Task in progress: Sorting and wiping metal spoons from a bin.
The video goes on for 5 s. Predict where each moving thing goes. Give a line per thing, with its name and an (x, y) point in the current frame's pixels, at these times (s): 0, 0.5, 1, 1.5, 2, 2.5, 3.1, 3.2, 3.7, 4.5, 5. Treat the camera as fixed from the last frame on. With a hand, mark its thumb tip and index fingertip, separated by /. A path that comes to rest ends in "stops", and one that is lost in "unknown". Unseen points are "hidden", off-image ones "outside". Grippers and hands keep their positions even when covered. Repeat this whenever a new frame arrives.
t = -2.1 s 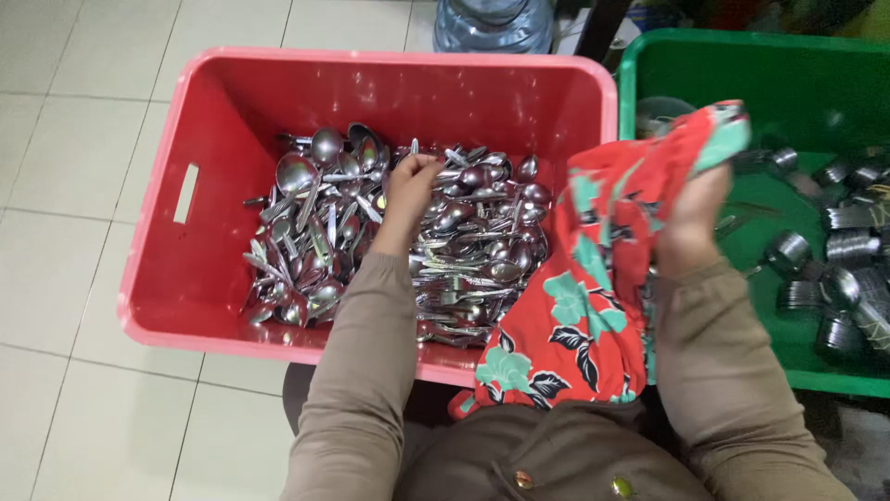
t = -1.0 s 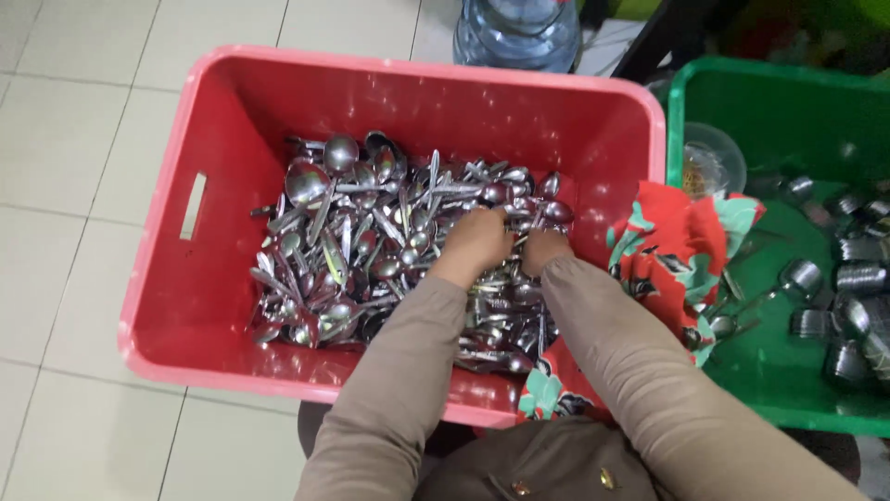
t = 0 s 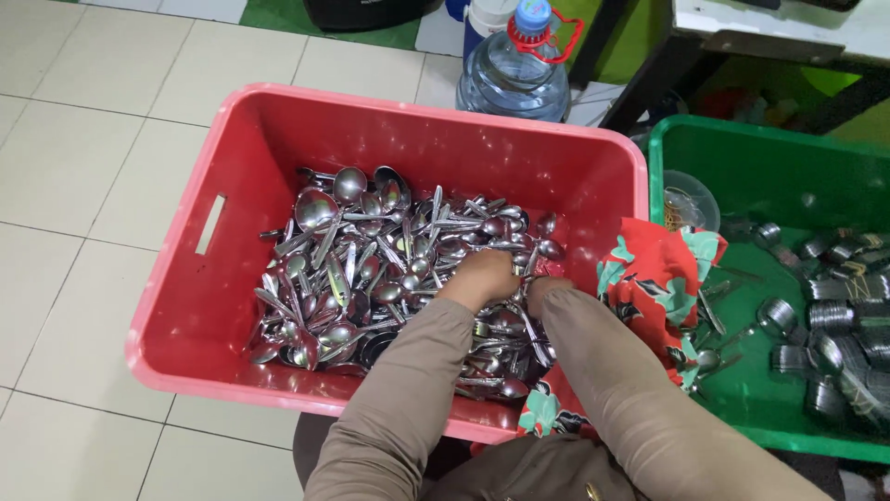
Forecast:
bunch of metal spoons: hidden hidden (457, 193) (461, 183) (465, 189) (469, 195) (472, 193) (471, 192) (481, 209) (456, 186) (456, 183)
left hand: (515, 279)/(504, 275) (499, 272)/(512, 246) (455, 209)/(452, 197) (461, 195)/(458, 185) (463, 202)/(461, 190) (465, 207)/(464, 196) (467, 204)/(466, 198) (468, 207)/(465, 200) (488, 194)/(480, 229) (466, 203)/(450, 191) (463, 199)/(444, 182)
right hand: (541, 310)/(544, 297) (511, 289)/(499, 275) (499, 193)/(502, 178) (544, 266)/(557, 256) (530, 254)/(539, 248) (497, 314)/(492, 308) (490, 277)/(487, 279) (489, 257)/(482, 248) (481, 222)/(481, 210) (530, 250)/(548, 222) (525, 270)/(528, 247)

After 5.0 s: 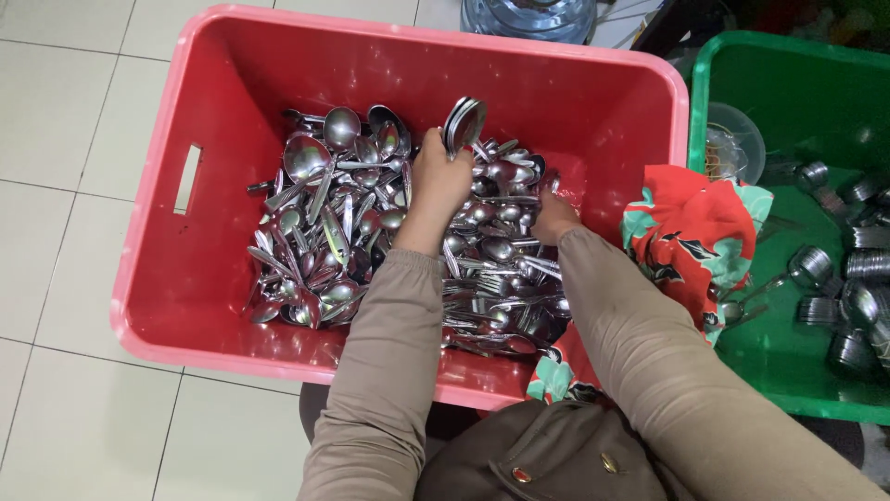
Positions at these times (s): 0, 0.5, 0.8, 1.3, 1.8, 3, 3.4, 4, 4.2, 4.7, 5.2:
bunch of metal spoons: (460, 136) (464, 142) (456, 139) (476, 169) (472, 147) (463, 141) (454, 140) (422, 134) (464, 163) (484, 173) (468, 147)
left hand: (468, 155)/(447, 135) (476, 162)/(461, 147) (461, 158)/(458, 152) (485, 163)/(484, 173) (480, 160)/(479, 170) (472, 157)/(465, 159) (466, 156)/(460, 157) (434, 144)/(430, 140) (465, 163)/(467, 167) (510, 194)/(479, 173) (502, 159)/(482, 157)
right hand: (536, 229)/(540, 205) (546, 196)/(548, 192) (550, 138)/(556, 108) (488, 141)/(494, 122) (545, 195)/(562, 173) (512, 209)/(523, 207) (537, 187)/(534, 180) (522, 151)/(507, 140) (515, 143)/(503, 127) (490, 139)/(483, 137) (531, 135)/(533, 138)

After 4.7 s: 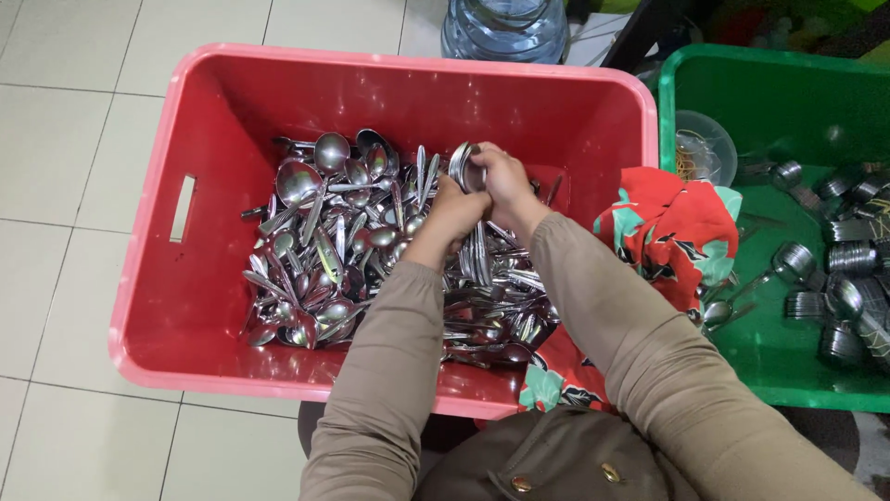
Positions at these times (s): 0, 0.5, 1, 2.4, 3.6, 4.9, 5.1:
bunch of metal spoons: (470, 188) (453, 164) (439, 158) (499, 180) (561, 220) (529, 230) (494, 217)
left hand: (495, 207)/(464, 189) (485, 174)/(467, 173) (470, 172)/(453, 172) (542, 210)/(508, 167) (559, 249)/(565, 234) (528, 221)/(529, 213) (521, 212)/(524, 209)
right hand: (474, 155)/(467, 153) (515, 149)/(518, 151) (518, 207)/(523, 196) (521, 173)/(512, 163) (537, 223)/(555, 201) (513, 253)/(539, 172) (526, 261)/(534, 198)

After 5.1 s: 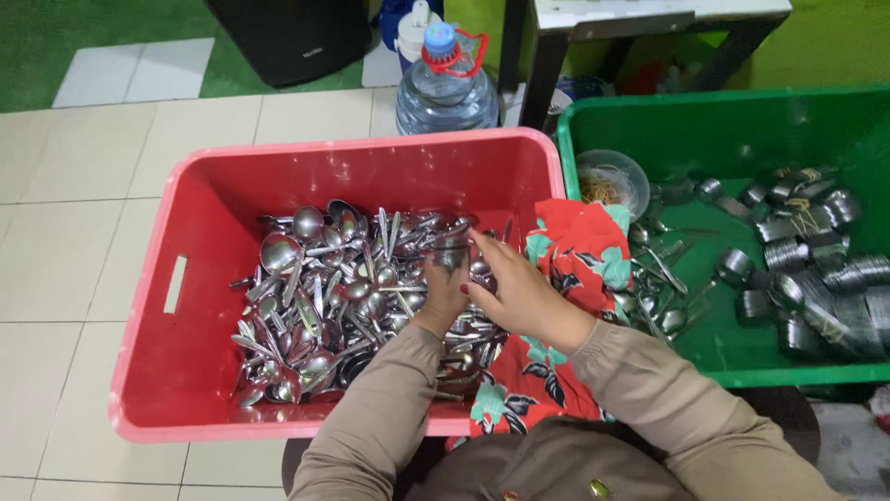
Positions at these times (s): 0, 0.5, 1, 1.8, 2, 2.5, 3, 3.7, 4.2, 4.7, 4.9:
red floral cloth: (563, 306) (565, 329) (570, 313) (558, 339) (562, 339) (603, 308) (551, 316) (550, 314) (546, 334) (552, 329) (550, 323)
bunch of metal spoons: (449, 255) (447, 244) (467, 243) (466, 243) (463, 238) (487, 247) (478, 221) (459, 234) (498, 255) (506, 264) (502, 268)
left hand: (472, 248)/(475, 244) (475, 241)/(478, 262) (486, 252)/(480, 277) (503, 253)/(490, 274) (505, 249)/(500, 252) (527, 274)/(519, 262) (503, 240)/(495, 256) (478, 243)/(480, 257) (519, 266)/(507, 260) (531, 277)/(521, 278) (528, 282)/(518, 295)
right hand: (469, 288)/(469, 233) (580, 255)/(596, 228) (596, 231)/(595, 231) (564, 266)/(541, 284) (574, 264)/(548, 267) (705, 202)/(730, 193) (541, 224)/(559, 157) (525, 242)/(556, 169) (499, 272)/(501, 219) (515, 232)/(515, 210) (542, 222)/(542, 206)

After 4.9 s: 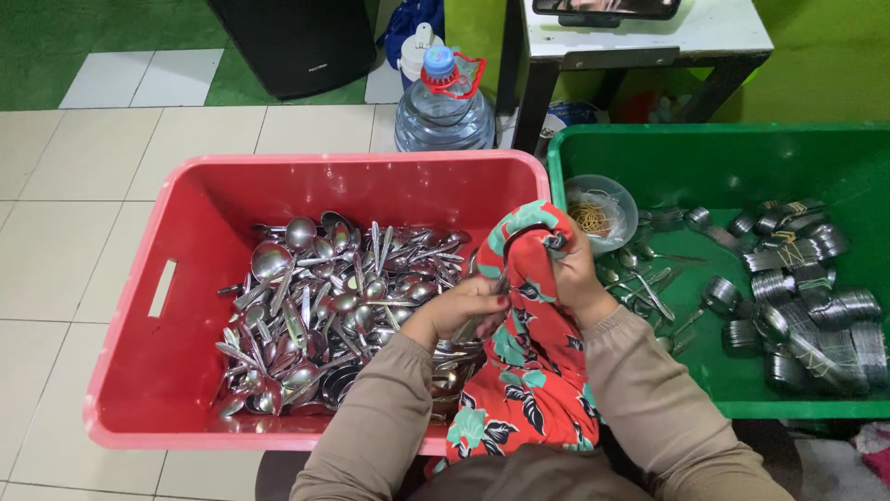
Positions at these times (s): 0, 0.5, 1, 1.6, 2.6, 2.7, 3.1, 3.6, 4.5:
red floral cloth: (528, 341) (543, 323) (559, 304) (539, 326) (541, 326) (542, 326) (537, 338) stops
bunch of metal spoons: (485, 285) (498, 236) (448, 212) (505, 237) (506, 236) (502, 233) (500, 234) (496, 232) (491, 229)
left hand: (511, 300)/(501, 313) (493, 262)/(501, 265) (457, 244)/(459, 249) (511, 276)/(510, 256) (498, 277)/(503, 273) (500, 272)/(501, 274) (514, 272)/(504, 277) (512, 271)/(501, 280) (510, 265)/(498, 277)
right hand: (524, 242)/(525, 226) (556, 229)/(551, 209) (595, 203)/(599, 190) (584, 215)/(554, 188) (550, 240)/(592, 176) (554, 238)/(594, 173) (532, 234)/(554, 199) (563, 221)/(559, 219) (564, 207)/(555, 212)

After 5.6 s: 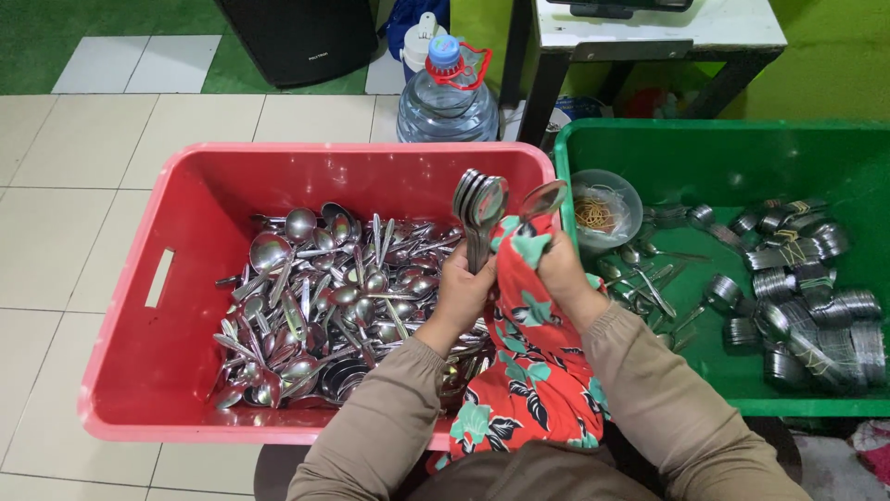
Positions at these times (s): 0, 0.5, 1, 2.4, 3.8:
red floral cloth: (535, 341) (549, 327) (533, 341) (539, 337) (532, 342)
metal spoon: (535, 212) (592, 190) (585, 188) hidden hidden
left hand: (502, 254)/(493, 260) (501, 261)/(490, 263) (505, 256)/(488, 252) (517, 268)/(503, 267) (510, 255)/(499, 263)
right hand: (503, 242)/(506, 236) (584, 205)/(573, 211) (506, 244)/(512, 241) (535, 219)/(547, 208) (517, 235)/(516, 238)

